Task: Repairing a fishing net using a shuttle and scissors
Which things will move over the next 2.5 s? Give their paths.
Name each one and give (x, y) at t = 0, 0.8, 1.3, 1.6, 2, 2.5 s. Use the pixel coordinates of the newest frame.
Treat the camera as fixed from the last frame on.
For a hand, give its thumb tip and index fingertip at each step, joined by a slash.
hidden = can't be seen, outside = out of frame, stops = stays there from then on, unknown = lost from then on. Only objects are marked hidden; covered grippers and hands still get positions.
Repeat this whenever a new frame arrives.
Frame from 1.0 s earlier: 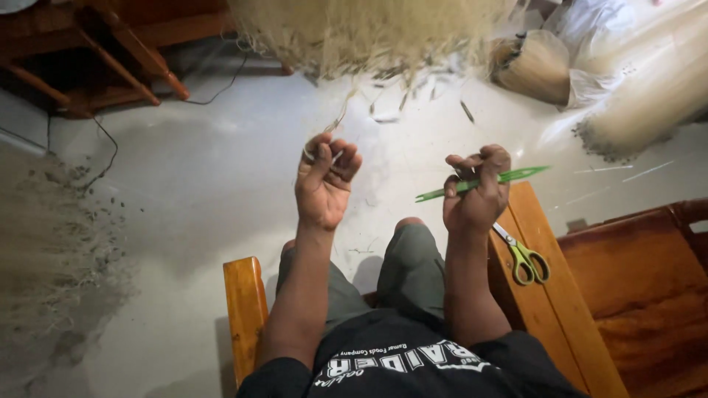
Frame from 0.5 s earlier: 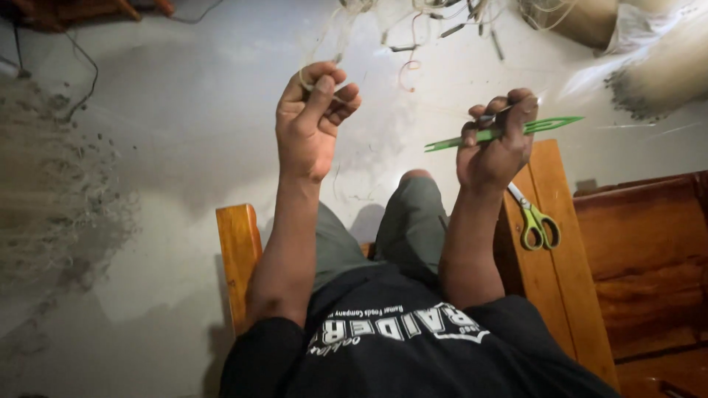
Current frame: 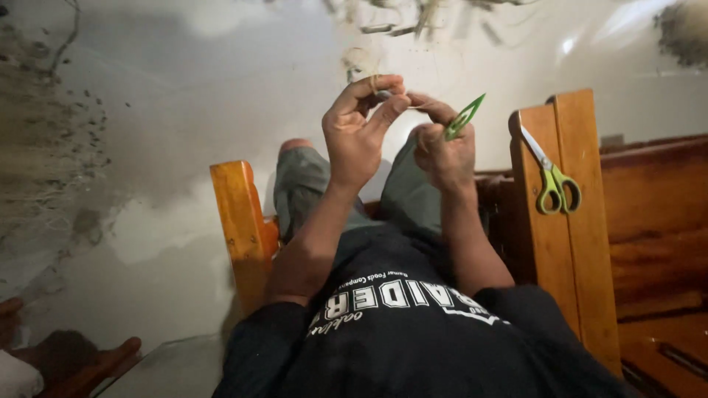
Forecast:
green netting shuttle: (459, 122) (409, 149) (392, 146) (423, 139) (458, 127) (494, 153)
pale fishing net cord: (382, 93) (256, 164) (272, 166) (306, 127) (368, 108) (399, 130)
small gray sinker weight: (460, 90) (356, 137) (344, 151) (372, 118) (417, 110) hidden
left hand: (401, 101)/(391, 79) (173, 162)/(163, 141) (200, 172)/(196, 152) (230, 132)/(232, 115) (304, 96)/(300, 85) unknown
right hand: (430, 121)/(410, 101) (406, 119)/(385, 132) (377, 119)/(363, 132) (393, 115)/(411, 119) (429, 110)/(459, 72) (471, 139)/(465, 135)

